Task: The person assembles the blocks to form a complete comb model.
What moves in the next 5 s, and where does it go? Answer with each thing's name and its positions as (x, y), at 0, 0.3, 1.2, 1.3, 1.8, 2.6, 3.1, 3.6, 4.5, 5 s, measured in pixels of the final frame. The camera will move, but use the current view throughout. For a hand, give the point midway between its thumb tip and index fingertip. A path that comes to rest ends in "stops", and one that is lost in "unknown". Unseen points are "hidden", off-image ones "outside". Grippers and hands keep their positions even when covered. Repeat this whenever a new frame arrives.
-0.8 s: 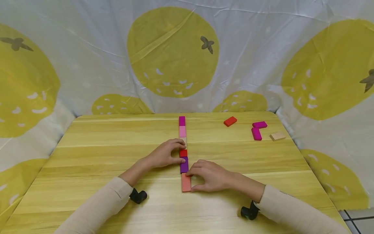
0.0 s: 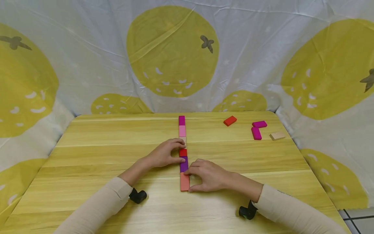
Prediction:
red rectangular block: (230, 121) (230, 121) (230, 121) (230, 121) (230, 120) (224, 119) (207, 118) (194, 119) stops
left hand: (181, 155) (181, 155) (175, 130) (175, 127) (178, 122) stops
right hand: (182, 184) (182, 184) (210, 140) (214, 135) (225, 120) (216, 119) (200, 118) (188, 118) (185, 117) (201, 117)

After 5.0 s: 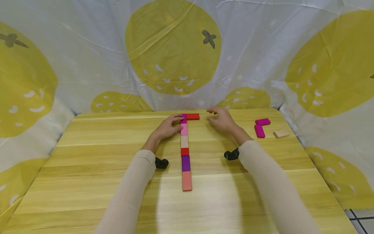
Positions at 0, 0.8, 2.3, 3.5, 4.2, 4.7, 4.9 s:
magenta block: (259, 131) hidden (258, 131) (223, 125) (207, 126) (198, 125) (196, 125)
right hand: (203, 115) (231, 117) (254, 131) (218, 125) (202, 126) (192, 125) (190, 125)

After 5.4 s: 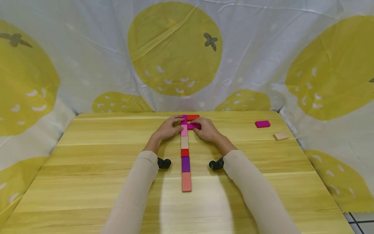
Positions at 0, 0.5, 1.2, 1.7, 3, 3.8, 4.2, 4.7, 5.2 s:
magenta block: (263, 124) (263, 124) (263, 124) (263, 124) (262, 124) (241, 121) (224, 125) (205, 130) (196, 135)
right hand: (188, 126) (188, 125) (207, 120) (227, 118) (255, 125) (233, 123) (216, 128) (198, 132) (189, 136)

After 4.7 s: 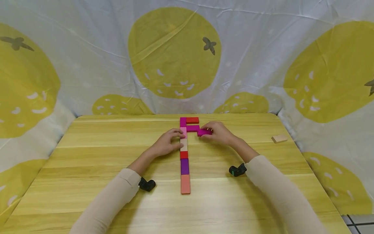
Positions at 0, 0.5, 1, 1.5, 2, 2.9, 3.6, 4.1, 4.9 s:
magenta block: (205, 133) (195, 137) stops
natural wood block: (279, 138) (279, 138) (279, 138) (279, 138) (279, 138) hidden hidden (278, 139) (269, 137)
left hand: (180, 142) (180, 142) (180, 142) (180, 142) (180, 142) (181, 147) (181, 157) stops
right hand: (197, 135) (188, 138) (187, 139) (186, 139) (190, 138) (236, 128) (265, 133) (268, 140) (261, 137)

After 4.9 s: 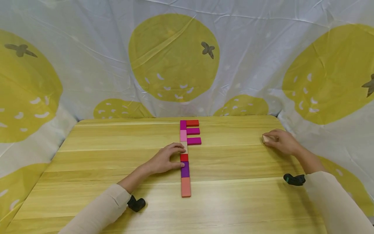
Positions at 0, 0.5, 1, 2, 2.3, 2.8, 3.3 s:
natural wood block: (269, 138) (256, 138) (242, 140) (214, 149) (207, 150) (198, 150) (194, 149)
right hand: (261, 139) (249, 139) (234, 141) (206, 151) (198, 151) (191, 152) (187, 151)

